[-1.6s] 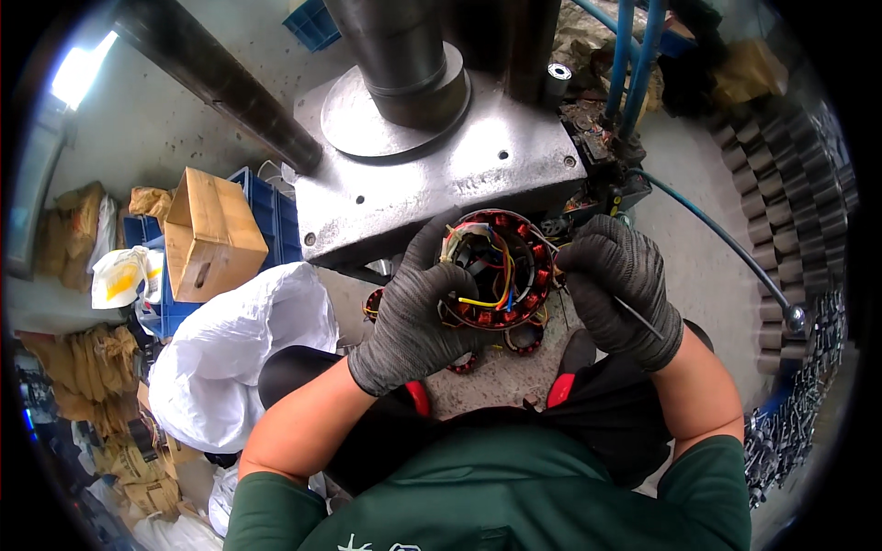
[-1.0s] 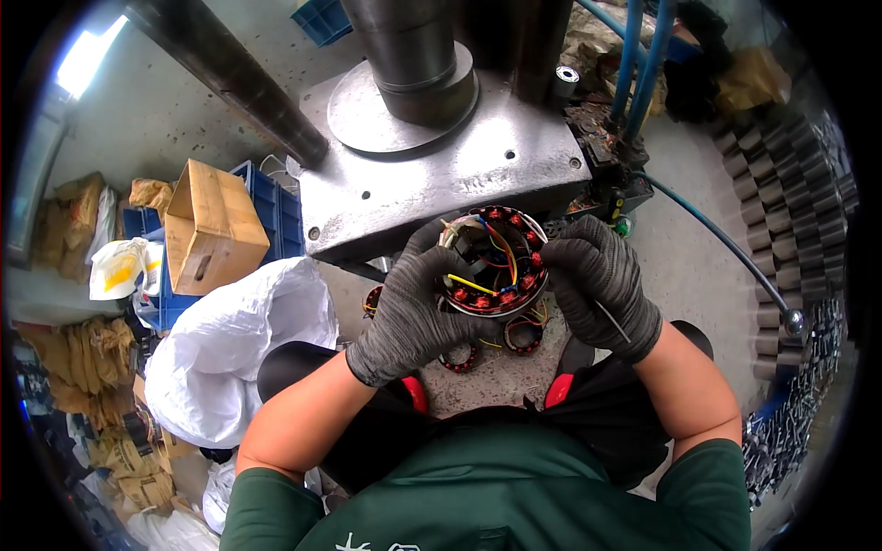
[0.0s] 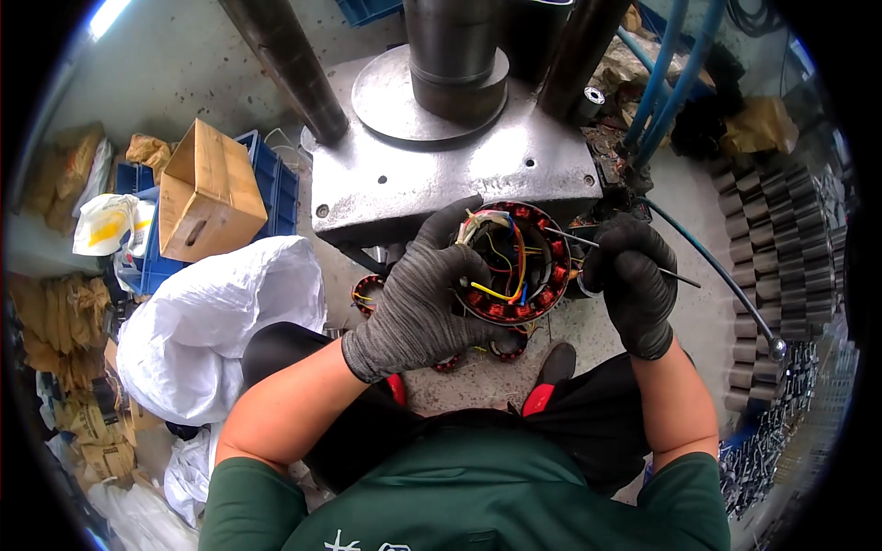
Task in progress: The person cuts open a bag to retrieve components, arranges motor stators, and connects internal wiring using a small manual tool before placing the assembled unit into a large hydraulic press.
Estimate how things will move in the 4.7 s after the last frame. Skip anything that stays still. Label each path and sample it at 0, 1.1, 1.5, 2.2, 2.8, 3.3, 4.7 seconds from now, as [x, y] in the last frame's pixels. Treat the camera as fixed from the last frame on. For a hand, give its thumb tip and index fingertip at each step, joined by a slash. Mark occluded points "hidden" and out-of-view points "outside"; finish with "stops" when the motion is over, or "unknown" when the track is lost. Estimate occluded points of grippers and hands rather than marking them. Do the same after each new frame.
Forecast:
copper-wound motor stator with coloured wires: [511, 262] [509, 265] [507, 256] [505, 255] [501, 255] [499, 258] [492, 233]
thin metal pick tool: [620, 255] [601, 257] [619, 255] [591, 276] [576, 283] [604, 251] [612, 284]
left hand: [510, 330]/[488, 279] [505, 333]/[485, 281] [505, 324]/[488, 280] [499, 311]/[485, 268] [504, 313]/[485, 268] [498, 308]/[490, 267] [492, 293]/[477, 255]
right hand: [629, 260]/[605, 242] [591, 262]/[577, 255] [633, 262]/[603, 251] [583, 276]/[575, 263] [560, 274]/[551, 261] [597, 252]/[583, 242] [602, 289]/[584, 288]

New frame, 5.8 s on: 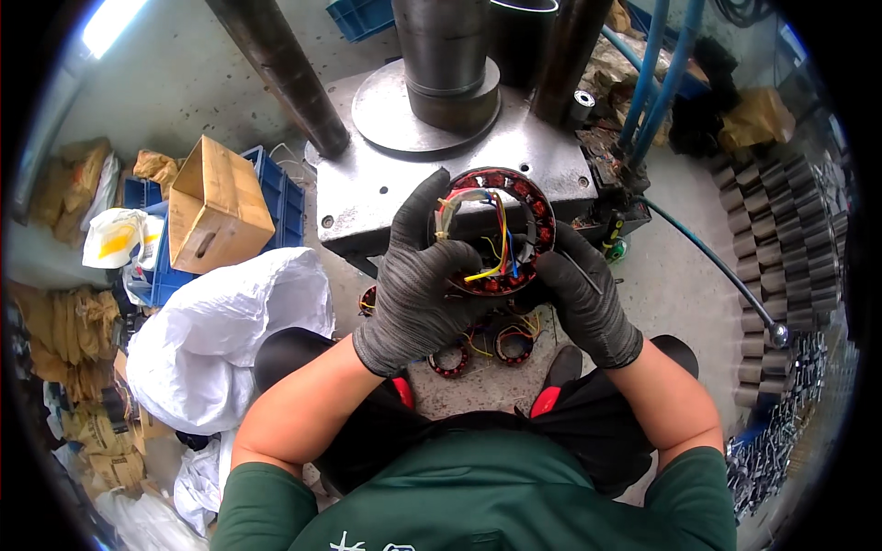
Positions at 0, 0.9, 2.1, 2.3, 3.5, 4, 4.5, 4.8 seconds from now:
copper-wound motor stator with coloured wires: [495, 231] [514, 232] [478, 211] [470, 207] [485, 241] [491, 247] [476, 243] [465, 212]
thin metal pick tool: [579, 269] [590, 254] [607, 190] [595, 172] [554, 212] [541, 192] hidden hidden
left hand: [487, 281]/[467, 193] [495, 292]/[511, 218] [384, 192]/[470, 221] [378, 190]/[479, 208] [419, 206]/[491, 227] [432, 210]/[494, 227] [418, 211]/[484, 223] [439, 230]/[453, 227]
right hand: [546, 251]/[530, 221] [549, 253]/[541, 216] [611, 187]/[601, 177] [611, 181]/[598, 165] [570, 224]/[555, 206] [573, 201]/[558, 187] [573, 184]/[568, 164] [563, 174]/[562, 156]

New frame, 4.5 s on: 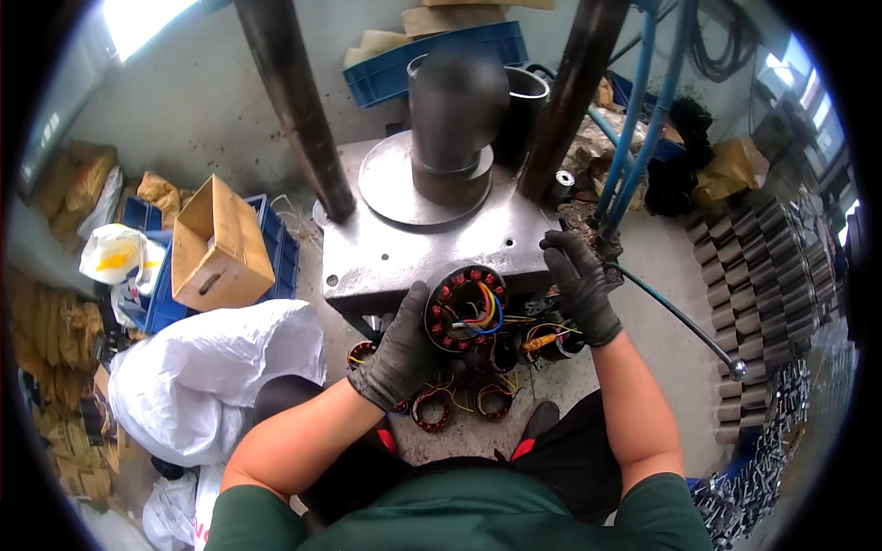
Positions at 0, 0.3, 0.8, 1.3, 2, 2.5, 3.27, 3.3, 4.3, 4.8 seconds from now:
copper-wound motor stator with coloured wires: [466, 309] [461, 282] [464, 104] [456, 55] [449, 60] [452, 55] [451, 57] [449, 57] [458, 54] [458, 54]
left hand: [419, 279]/[472, 291] [437, 297]/[446, 294] [466, 166]/[443, 122] [463, 82]/[435, 67] [451, 91]/[429, 61] [457, 81]/[432, 43] [456, 92]/[436, 66] [456, 92]/[436, 66] [315, 226]/[306, 196] [345, 452]/[333, 445]
right hand: [550, 257]/[546, 239] [542, 246]/[542, 229] [517, 270]/[540, 225] [518, 277]/[539, 240] [520, 270]/[532, 245] [520, 270]/[530, 247] [508, 321]/[511, 292] [506, 325]/[508, 295] [547, 365]/[536, 347] [741, 332]/[747, 312]

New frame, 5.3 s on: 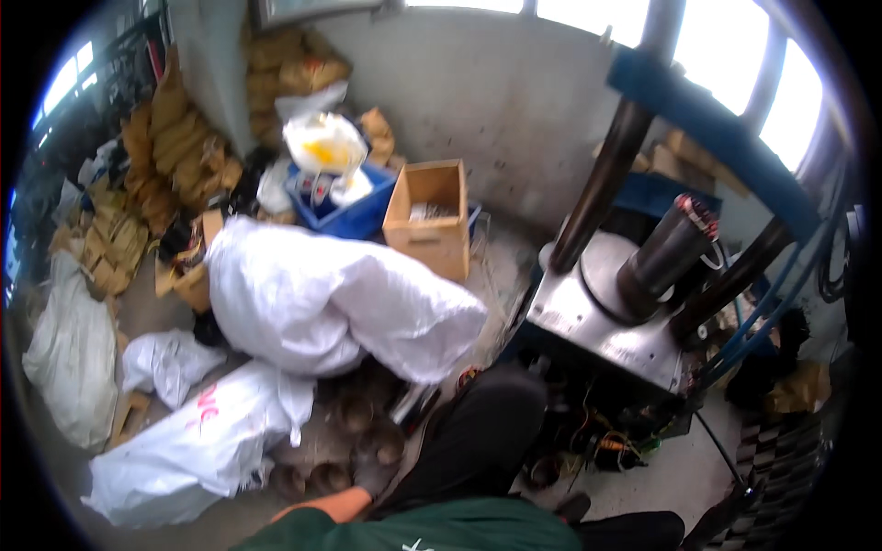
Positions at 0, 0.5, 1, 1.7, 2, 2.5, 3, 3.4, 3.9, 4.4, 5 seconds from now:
shiny steel tube housing: [384, 445] [442, 383] [565, 220] [702, 185] [715, 194] stops
blue press lever with ball knob: [722, 452] [737, 412] [754, 420] [758, 427] [758, 429] [758, 435] [746, 451] [716, 464] [703, 460] stops
left hand: [401, 456]/[381, 440] [381, 430]/[372, 417] [510, 215]/[497, 224] [677, 151]/[662, 151] [709, 161]/[690, 154] [720, 170]/[698, 155] [661, 253]/[651, 217] [618, 310]/[617, 285] [633, 314]/[632, 287] [636, 309]/[637, 281] [636, 310]/[638, 274]
right hand: [745, 485]/[758, 478] [784, 398]/[796, 400] [785, 413]/[794, 416] [784, 418]/[792, 416] [787, 419]/[788, 415] [790, 421]/[788, 420] [755, 457]/[770, 432] [693, 522]/[690, 512] [683, 524]/[682, 521] [688, 523]/[686, 521] [693, 522]/[690, 520]

